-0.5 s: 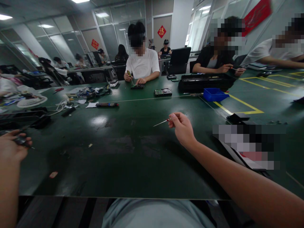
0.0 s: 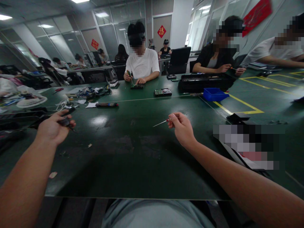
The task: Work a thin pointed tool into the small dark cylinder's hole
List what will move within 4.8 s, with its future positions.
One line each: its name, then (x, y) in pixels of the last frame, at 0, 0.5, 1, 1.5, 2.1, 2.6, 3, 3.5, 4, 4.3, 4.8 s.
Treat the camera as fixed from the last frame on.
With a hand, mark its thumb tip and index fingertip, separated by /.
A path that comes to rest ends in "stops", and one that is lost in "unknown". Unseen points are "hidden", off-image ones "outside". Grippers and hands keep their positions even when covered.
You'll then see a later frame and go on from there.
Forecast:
small dark cylinder with silver rim: (64, 122) (130, 118) (150, 132) (148, 129) stops
left hand: (69, 119)/(68, 113) (133, 115)/(135, 107) (151, 138)/(155, 128) (151, 132)/(153, 125) stops
right hand: (171, 115)/(169, 118) (172, 114)/(170, 118) (172, 114)/(170, 116) (167, 118)/(165, 119) (168, 117)/(166, 118) (162, 120)/(168, 127) (162, 123)/(161, 122) (165, 121)/(161, 117) (165, 119)/(164, 124) (165, 119)/(164, 120) (169, 114)/(165, 118)

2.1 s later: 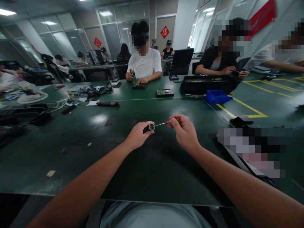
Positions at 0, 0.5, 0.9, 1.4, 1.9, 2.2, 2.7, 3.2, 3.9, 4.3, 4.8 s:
right hand: (171, 119)/(169, 119) (165, 121)/(170, 128) (165, 124)/(163, 123) (168, 122)/(164, 117) (168, 120)/(167, 125) (168, 120)/(166, 121) (173, 115)/(168, 119) (173, 115)/(170, 118) (166, 119)/(171, 130) (165, 123)/(164, 123) (168, 121)/(163, 120)

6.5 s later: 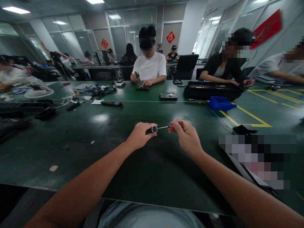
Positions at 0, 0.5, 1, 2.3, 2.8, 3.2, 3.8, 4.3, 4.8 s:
right hand: (173, 122)/(170, 125) (179, 118)/(176, 122) (175, 122)/(172, 125) (170, 127)/(168, 128) (171, 125)/(167, 126) (172, 123)/(170, 125) (178, 119)/(174, 123) stops

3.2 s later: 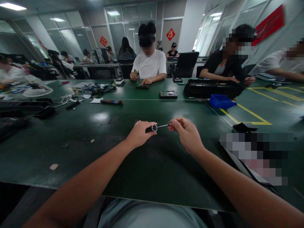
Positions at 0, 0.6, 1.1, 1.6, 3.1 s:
small dark cylinder with silver rim: (152, 129) (152, 130) (151, 130) (149, 125) (110, 112)
left hand: (156, 133)/(158, 124) (155, 133)/(158, 126) (155, 134)/(157, 126) (154, 128)/(153, 121) (110, 106)/(112, 106)
right hand: (172, 121)/(170, 123) (178, 117)/(175, 121) (176, 119)/(173, 123) stops

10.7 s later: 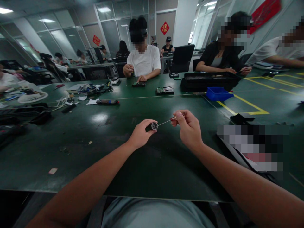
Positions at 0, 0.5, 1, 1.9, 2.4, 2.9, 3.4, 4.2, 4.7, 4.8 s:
thin red-handled screwdriver: (172, 119) (168, 120) (168, 123) (167, 124) (170, 119) (171, 118) (168, 123) (167, 123) (168, 120) (169, 120)
right hand: (176, 113)/(173, 116) (171, 117)/(169, 118) (168, 118)/(170, 123) (169, 120)/(165, 121) (176, 112)/(172, 116) (177, 113)/(173, 115) (165, 121)/(172, 125) (170, 120)/(165, 118) (173, 115)/(169, 117) (175, 112)/(170, 116)

